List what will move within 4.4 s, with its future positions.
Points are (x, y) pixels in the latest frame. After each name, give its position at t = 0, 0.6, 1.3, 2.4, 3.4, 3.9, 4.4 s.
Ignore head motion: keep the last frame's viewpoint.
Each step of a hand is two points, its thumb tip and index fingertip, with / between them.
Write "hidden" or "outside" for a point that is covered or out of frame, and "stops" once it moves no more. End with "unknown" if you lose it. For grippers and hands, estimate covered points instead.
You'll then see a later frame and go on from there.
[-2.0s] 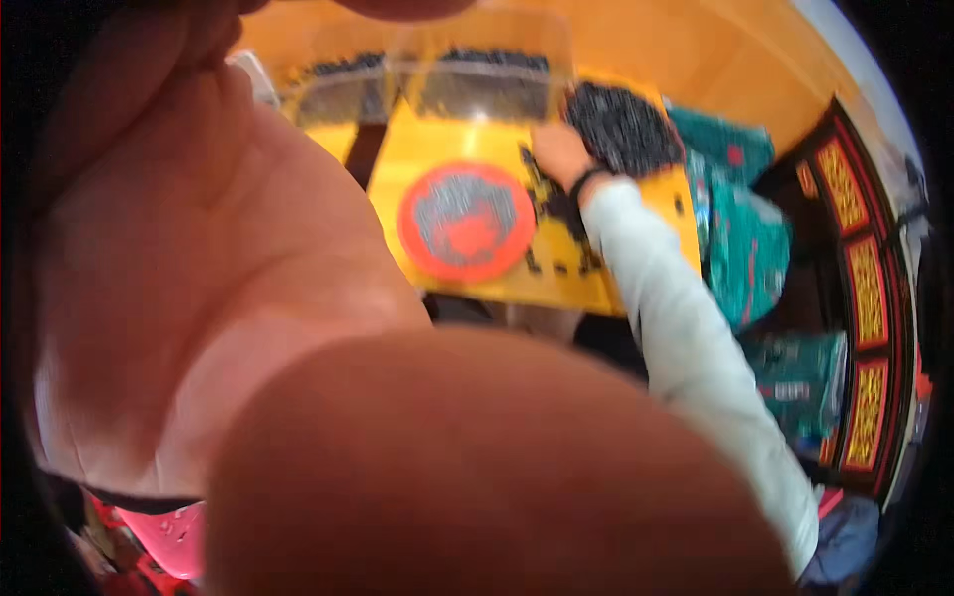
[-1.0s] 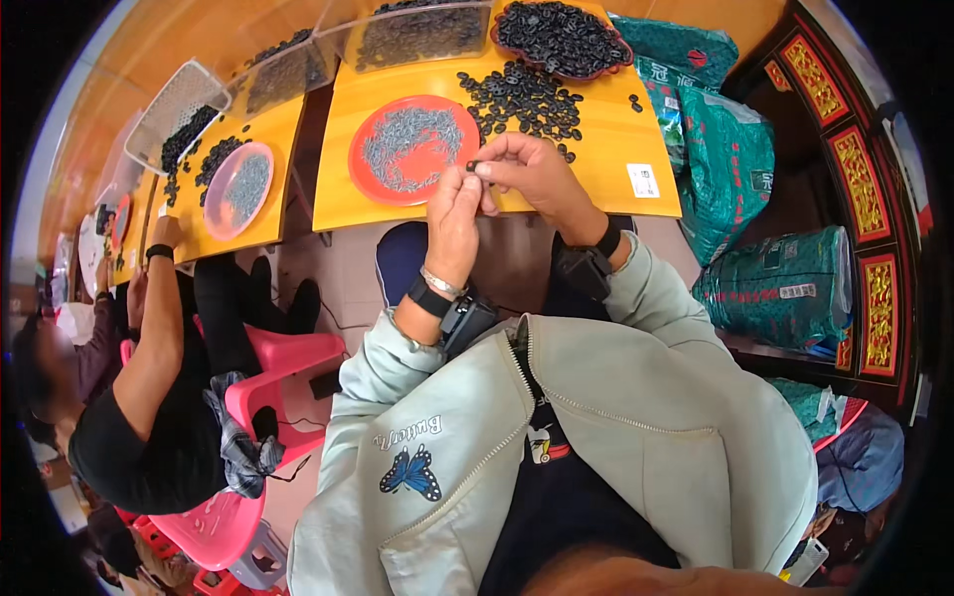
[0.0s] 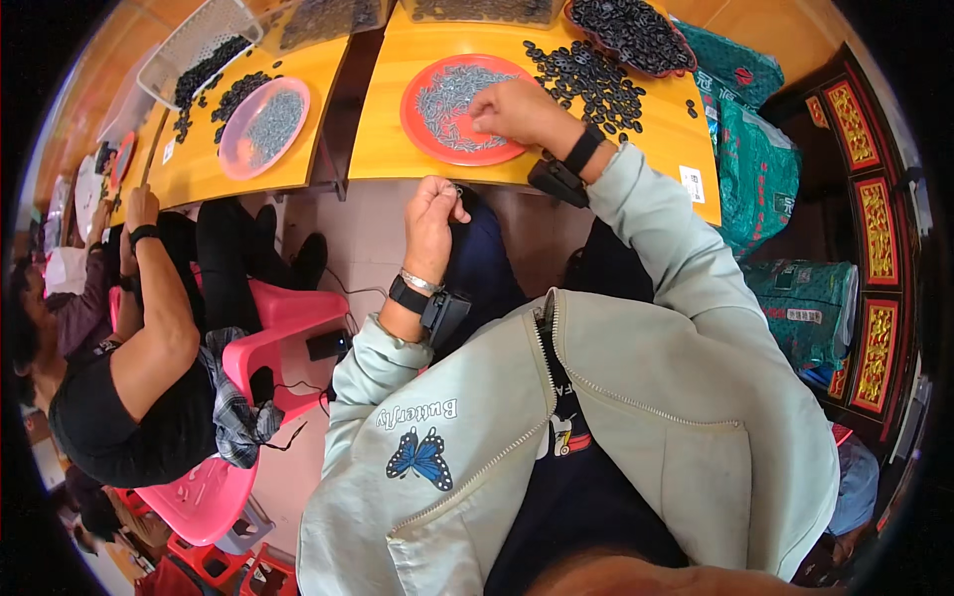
small black plastic insert: (458, 189) (468, 194) (467, 188) (539, 168) (532, 176) (521, 175) (503, 166)
tiny metal spring: hidden hidden hidden (542, 164) (537, 174) (524, 173) hidden
left hand: (450, 189)/(456, 196) (461, 195)/(466, 201) (467, 193)/(469, 196) (546, 176)/(541, 176) (536, 181)/(537, 188) (520, 176)/(523, 183) (503, 169)/(504, 177)
right hand: (479, 126)/(479, 113) (497, 104)/(495, 101) (488, 104)/(487, 97) (555, 160)/(544, 165) (547, 171)/(539, 174) (537, 170)/(530, 175) (576, 117)/(577, 111)

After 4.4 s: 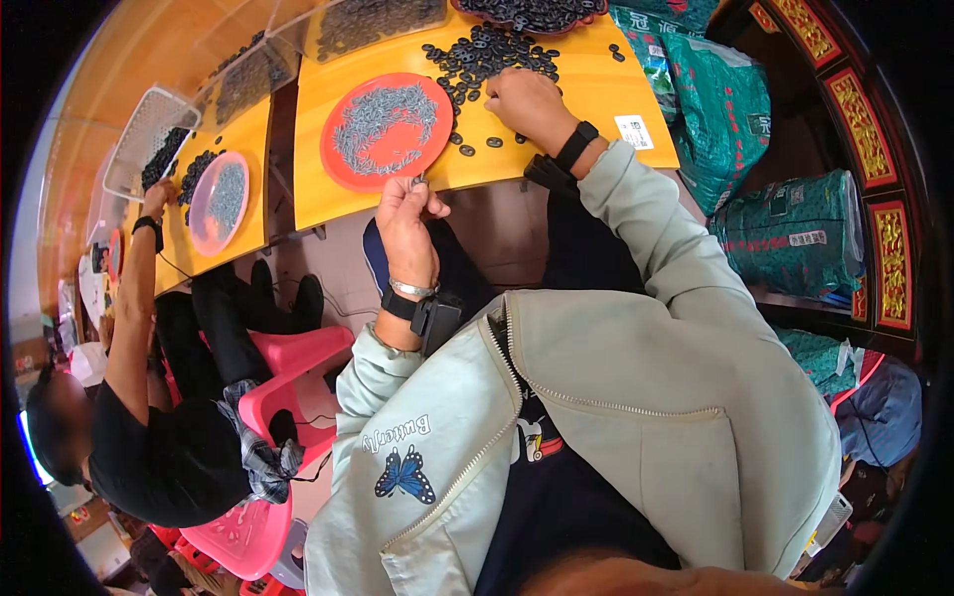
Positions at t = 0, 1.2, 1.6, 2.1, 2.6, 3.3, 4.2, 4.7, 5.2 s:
small black plastic insert: (417, 180) (434, 167) (436, 167) (438, 170) (444, 175) (445, 178) stops
black oval plastic shell: hidden (462, 125) (459, 140) (450, 154) (455, 159) (457, 162) stops
left hand: (419, 183)/(421, 191) (435, 171)/(439, 177) (438, 170)/(440, 173) (441, 175)/(441, 182) (445, 178)/(446, 186) (450, 180)/(450, 190) stops
right hand: (493, 102)/(495, 96) (481, 123)/(450, 121) (478, 135)/(444, 132) (467, 149)/(445, 146) (469, 159)/(452, 149) (471, 165)/(455, 154) (478, 174)/(460, 151) (483, 157)/(458, 155) (479, 162)/(454, 158)

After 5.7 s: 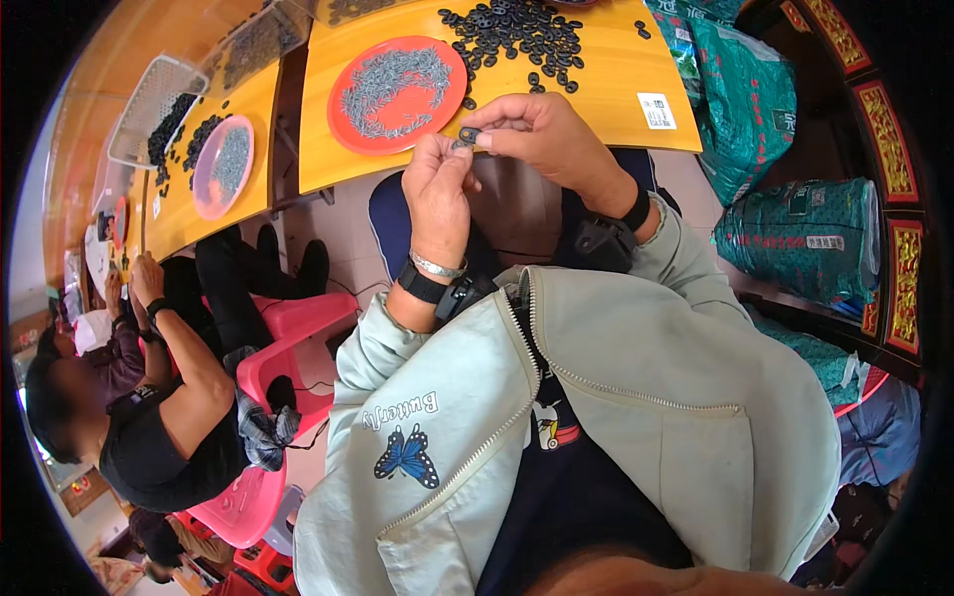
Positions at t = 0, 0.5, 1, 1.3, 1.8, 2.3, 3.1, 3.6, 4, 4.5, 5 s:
left hand: (464, 148)/(464, 158) (460, 141)/(467, 151) (465, 144)/(472, 155) (466, 139)/(472, 149) (475, 137)/(467, 132) (484, 145)/(470, 146) (471, 136)/(475, 152) (463, 142)/(469, 157) (481, 154)/(484, 172) (485, 158)/(488, 175) (487, 159)/(488, 177)
right hand: (481, 140)/(465, 127) (479, 149)/(460, 127) (488, 147)/(469, 132) (483, 154)/(468, 129) (495, 144)/(473, 116) (496, 150)/(477, 126) outside (577, 57)/(578, 53) (582, 81)/(580, 76) (564, 70)/(563, 67) (564, 67)/(564, 65)

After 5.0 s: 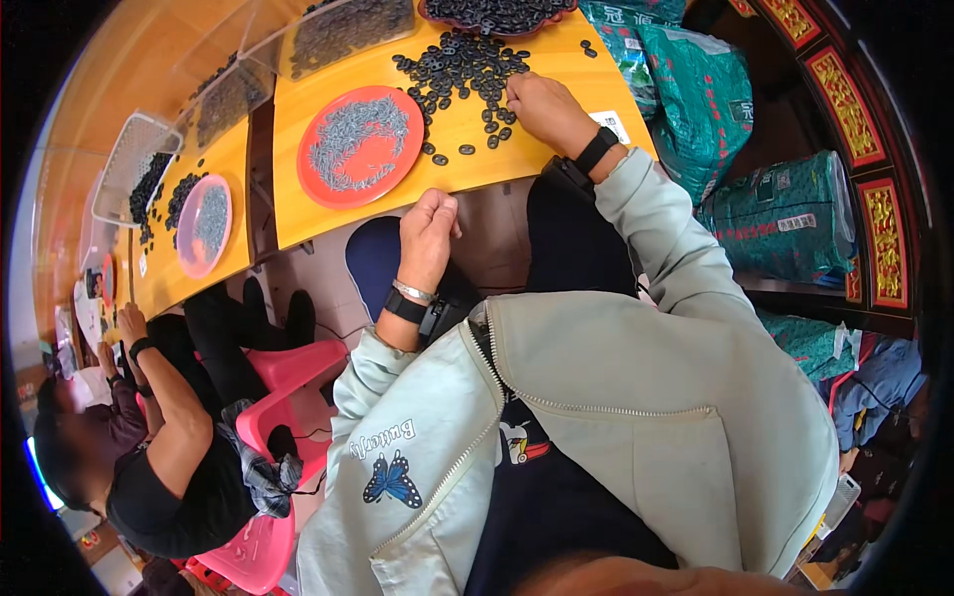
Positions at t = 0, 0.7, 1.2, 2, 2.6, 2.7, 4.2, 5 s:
small black plastic insert: hidden (482, 117) (430, 179) (378, 199) (382, 194) (386, 193) (420, 186) (407, 189)
tiny metal spring: hidden hidden hidden hidden (381, 136) (388, 139) (423, 182) hidden
left hand: (451, 201)/(453, 218) (444, 186)/(452, 200) (430, 185)/(437, 188) (380, 201)/(387, 209) (383, 197)/(391, 203) (389, 195)/(396, 201) (419, 189)/(425, 198) unknown
right hand: (516, 99)/(516, 97) (488, 121)/(478, 116) (439, 180)/(434, 175) (382, 139)/(383, 135) (380, 140)/(382, 139) (390, 141)/(393, 144) (431, 177)/(429, 182) (484, 147)/(480, 135)

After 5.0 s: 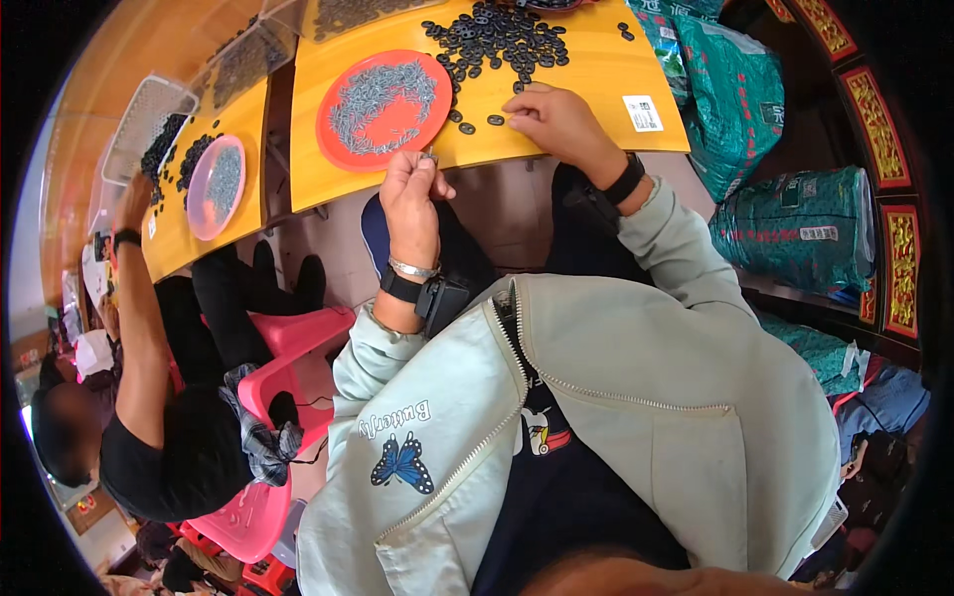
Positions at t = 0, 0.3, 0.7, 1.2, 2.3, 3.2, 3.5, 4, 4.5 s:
small black plastic insert: (432, 156) (427, 157) (433, 155) (445, 149) (455, 157) (451, 162) hidden hidden hidden
black oval plastic shell: (495, 119) (495, 108) (494, 95) (481, 104) (469, 132) (458, 155) stops
right hand: (514, 120)/(511, 108) (495, 121)/(494, 114) (502, 96)/(489, 86) (493, 104)/(463, 91) (483, 133)/(472, 128) (471, 154)/(461, 149) (470, 157)/(459, 151) (469, 159)/(460, 153) (465, 168)/(458, 150)

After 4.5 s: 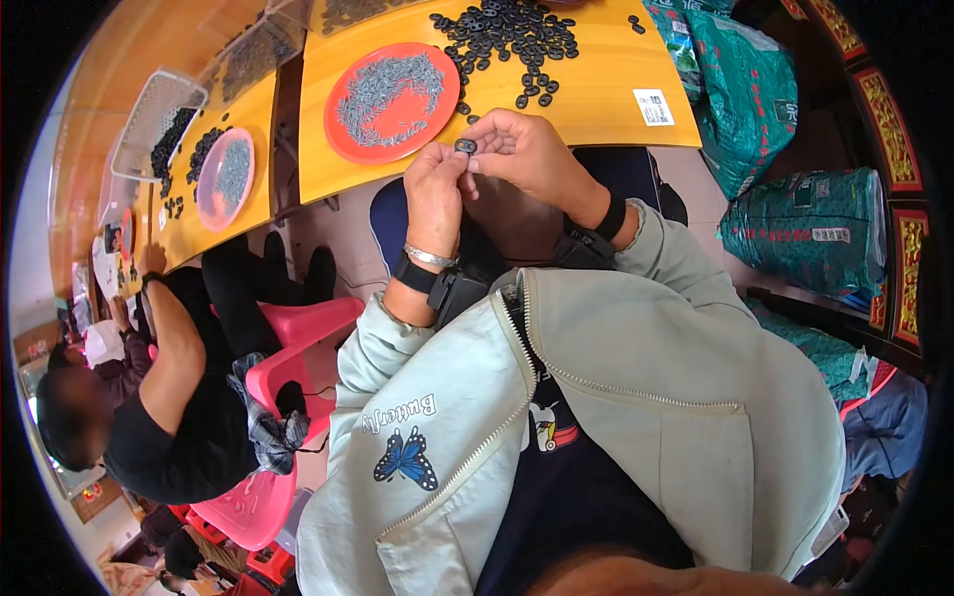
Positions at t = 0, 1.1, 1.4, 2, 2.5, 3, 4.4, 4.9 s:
black oval plastic shell: (465, 146) (466, 156) (459, 167) (463, 163) hidden hidden hidden hidden
left hand: (459, 151)/(464, 163) (469, 166)/(451, 153) (464, 175)/(450, 165) (462, 171)/(459, 163) (471, 165)/(463, 160) (467, 167)/(461, 169) (487, 182)/(480, 186) (486, 188)/(478, 191)
right hand: (473, 161)/(467, 144) (484, 166)/(465, 150) (481, 175)/(458, 157) (476, 168)/(460, 160) (464, 99)/(464, 98) outside (525, 46)/(515, 42) (512, 63)/(504, 56)

